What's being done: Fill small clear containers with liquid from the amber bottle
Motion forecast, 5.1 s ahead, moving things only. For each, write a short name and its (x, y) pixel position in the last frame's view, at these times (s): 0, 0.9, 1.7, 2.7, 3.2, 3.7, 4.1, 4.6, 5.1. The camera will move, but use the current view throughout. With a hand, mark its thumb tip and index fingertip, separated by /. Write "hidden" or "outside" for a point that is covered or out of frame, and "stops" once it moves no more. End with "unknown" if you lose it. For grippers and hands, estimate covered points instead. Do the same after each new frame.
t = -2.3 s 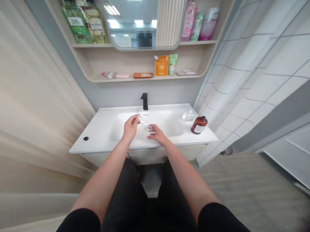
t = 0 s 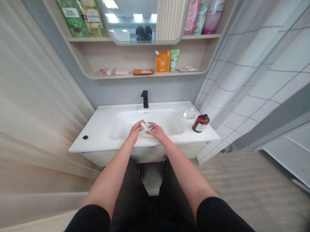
small clear bottle: (150, 128) (150, 128) (150, 128) (150, 128) (135, 123) (101, 116) stops
white pump cap with tube: (143, 125) (144, 125) (144, 125) (143, 125) (129, 120) (113, 116) (99, 113) stops
left hand: (144, 126)/(144, 121) (144, 127)/(144, 121) (144, 126)/(144, 121) (145, 127)/(143, 120) (134, 124)/(130, 120) (107, 118)/(96, 114) (132, 128)/(131, 125) (142, 133)/(140, 132) (142, 134)/(140, 133)
right hand: (145, 132)/(147, 124) (145, 132)/(147, 124) (145, 132)/(147, 124) (145, 133)/(147, 124) (149, 126)/(149, 121) (148, 129)/(148, 126) (149, 128)/(149, 126) (180, 106)/(186, 103) (183, 113)/(187, 109)

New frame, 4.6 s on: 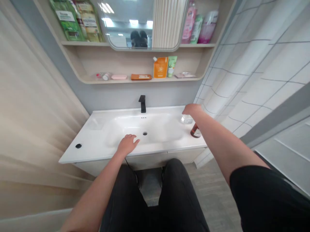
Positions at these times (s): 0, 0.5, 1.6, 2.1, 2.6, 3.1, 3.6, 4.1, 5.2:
small clear bottle: (187, 119) (186, 120) (145, 136) stops
white pump cap with tube: (183, 119) (182, 119) (145, 134) (145, 133) (144, 133) (144, 133) (144, 132) (143, 130) (137, 127)
left hand: (140, 140)/(138, 138) (140, 140)/(138, 139) (144, 142)/(143, 131) (145, 135)/(147, 132) (147, 138)/(145, 132) (148, 139)/(145, 131) (148, 139)/(144, 130) (145, 132)/(143, 125) (139, 129)/(137, 124)
right hand: (178, 111)/(184, 109) (181, 118)/(184, 115) (145, 143)/(145, 133) (145, 143)/(144, 135) stops

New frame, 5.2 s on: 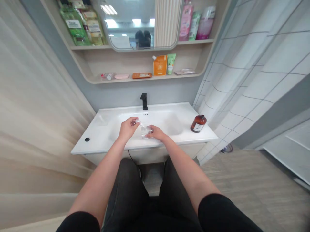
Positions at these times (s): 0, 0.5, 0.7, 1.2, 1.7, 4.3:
small clear bottle: (146, 131) (146, 131) (147, 131) (147, 131) (146, 130) (137, 125)
white pump cap with tube: (138, 121) (110, 133) (97, 136) (99, 135) stops
amber bottle with white label: (198, 124) (198, 124) (198, 124) (198, 124) (198, 124) (151, 128)
left hand: (140, 123)/(138, 119) (112, 133)/(110, 132) (101, 136)/(98, 136) (101, 135)/(99, 135) (125, 133)/(121, 126) (140, 129)/(134, 122)

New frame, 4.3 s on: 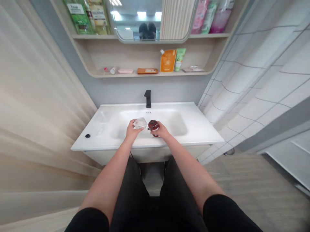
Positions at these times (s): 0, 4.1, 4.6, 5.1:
left hand: (144, 128)/(137, 120) (140, 129)/(142, 119) stops

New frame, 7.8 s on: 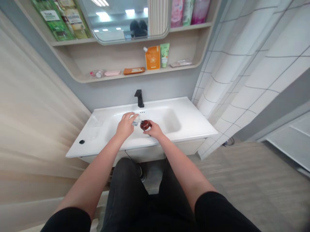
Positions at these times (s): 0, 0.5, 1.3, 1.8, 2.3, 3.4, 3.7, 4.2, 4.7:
small clear bottle: (136, 121) (137, 119) (139, 117) (139, 116) (141, 115) (143, 114) (143, 114) (144, 114) (134, 119)
left hand: (130, 125)/(139, 115) (131, 123)/(140, 114) (133, 120)/(143, 114) (134, 120)/(145, 114) (136, 120)/(147, 115) (140, 119)/(149, 117) (140, 118)/(149, 117) (140, 119)/(149, 118) (133, 124)/(133, 114)

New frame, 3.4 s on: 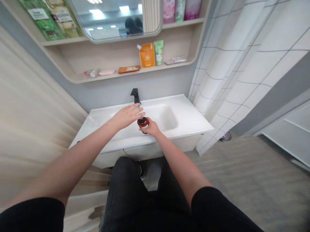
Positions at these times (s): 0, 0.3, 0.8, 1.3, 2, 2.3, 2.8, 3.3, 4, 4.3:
small clear bottle: (139, 112) (139, 112) (140, 113) (130, 118) (123, 127) (125, 126) (124, 127) (137, 126) (148, 125) (147, 125)
amber bottle with white label: (143, 124) (143, 124) (143, 124) (143, 124) (161, 119) (180, 115) (186, 114) stops
left hand: (136, 117)/(145, 115) (136, 117)/(145, 115) (136, 117)/(145, 116) (130, 123)/(129, 113) (128, 130)/(121, 125) (128, 130)/(121, 124) (128, 130)/(121, 125) (139, 132)/(133, 122) (95, 134)/(88, 130) (95, 137)/(90, 133)
right hand: (139, 129)/(143, 119) (139, 129)/(143, 119) (139, 129)/(143, 119) (139, 130)/(142, 119) (156, 121)/(161, 115) (175, 116)/(181, 112) (181, 116)/(192, 109) (139, 134)/(139, 120) (145, 130)/(148, 122) (145, 130)/(148, 122)

